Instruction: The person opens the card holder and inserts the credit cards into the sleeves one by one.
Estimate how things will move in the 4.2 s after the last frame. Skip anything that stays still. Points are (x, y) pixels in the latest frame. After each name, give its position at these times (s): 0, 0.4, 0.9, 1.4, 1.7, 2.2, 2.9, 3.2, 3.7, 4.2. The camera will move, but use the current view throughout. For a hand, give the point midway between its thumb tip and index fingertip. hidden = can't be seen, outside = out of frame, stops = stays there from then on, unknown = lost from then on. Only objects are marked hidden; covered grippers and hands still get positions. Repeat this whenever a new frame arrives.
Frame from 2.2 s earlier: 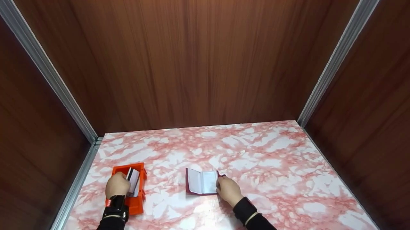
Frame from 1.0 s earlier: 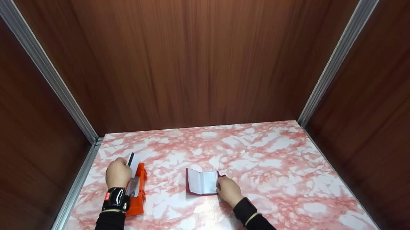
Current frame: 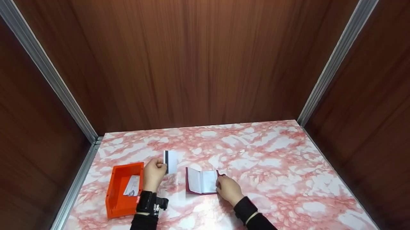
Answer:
white card with black stripe: (170, 162) (181, 166) (194, 171) (202, 174) (204, 174) (205, 173) (208, 174) (207, 175) (206, 178) (205, 181)
left hand: (167, 161) (179, 166) (192, 172) (199, 175) (201, 175) (196, 172) (190, 176) (189, 177) (187, 181) (186, 182)
right hand: (221, 186) (220, 184) (214, 170) (211, 168) (211, 168) (212, 167) (215, 169) (215, 170) (214, 172) (213, 175)

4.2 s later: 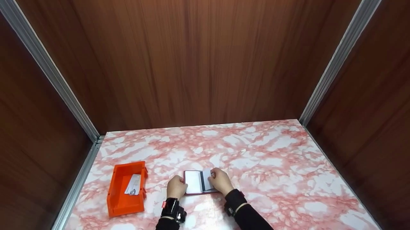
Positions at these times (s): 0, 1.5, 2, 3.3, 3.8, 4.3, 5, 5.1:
white card with black stripe: (206, 180) (201, 181) (197, 181) (194, 182) stops
right hand: (214, 174) (210, 174) (207, 174) (206, 171) (213, 168) (215, 168) stops

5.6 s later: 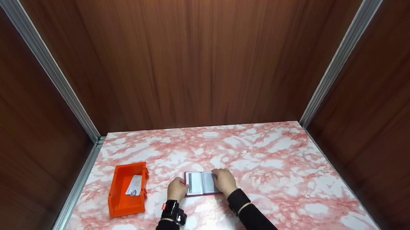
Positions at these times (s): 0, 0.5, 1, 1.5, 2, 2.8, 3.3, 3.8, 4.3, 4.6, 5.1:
right hand: (216, 172) (214, 174) (210, 175) (205, 178) (203, 179) (198, 180) (199, 180) (199, 180) (203, 175) (212, 175) (218, 178)

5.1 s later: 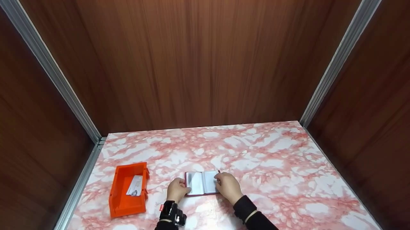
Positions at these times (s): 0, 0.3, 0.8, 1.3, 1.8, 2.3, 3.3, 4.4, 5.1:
left hand: (190, 185) (190, 185) (190, 185) (191, 184) (191, 183) (185, 175) (152, 164) (139, 177) (138, 180)

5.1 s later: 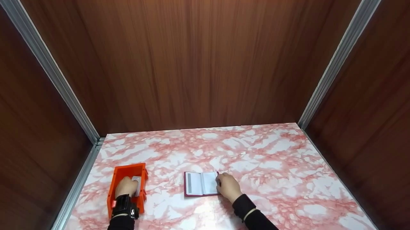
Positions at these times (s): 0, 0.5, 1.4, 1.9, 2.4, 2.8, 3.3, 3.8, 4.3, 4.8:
pale card with printed picture: (136, 185) (137, 186) (137, 185) (137, 183) (138, 181) (137, 181) (134, 179) (133, 174) (141, 168) (156, 167)
left hand: (136, 181) (136, 182) (138, 183) (137, 181) (138, 181) (136, 181) (131, 178) (130, 172) (137, 165) (153, 164)

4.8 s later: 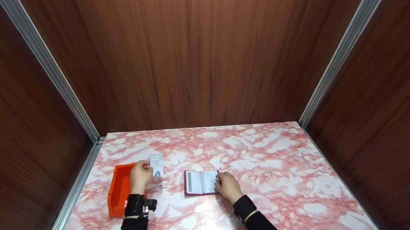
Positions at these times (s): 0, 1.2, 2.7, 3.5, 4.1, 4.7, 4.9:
pale card with printed picture: (156, 165) (190, 173) (203, 175) (209, 176) (208, 179) stops
left hand: (153, 163) (187, 172) (200, 176) (189, 177) (189, 180) stops
right hand: (219, 179) (211, 170) (212, 169) (216, 170) (216, 172) stops

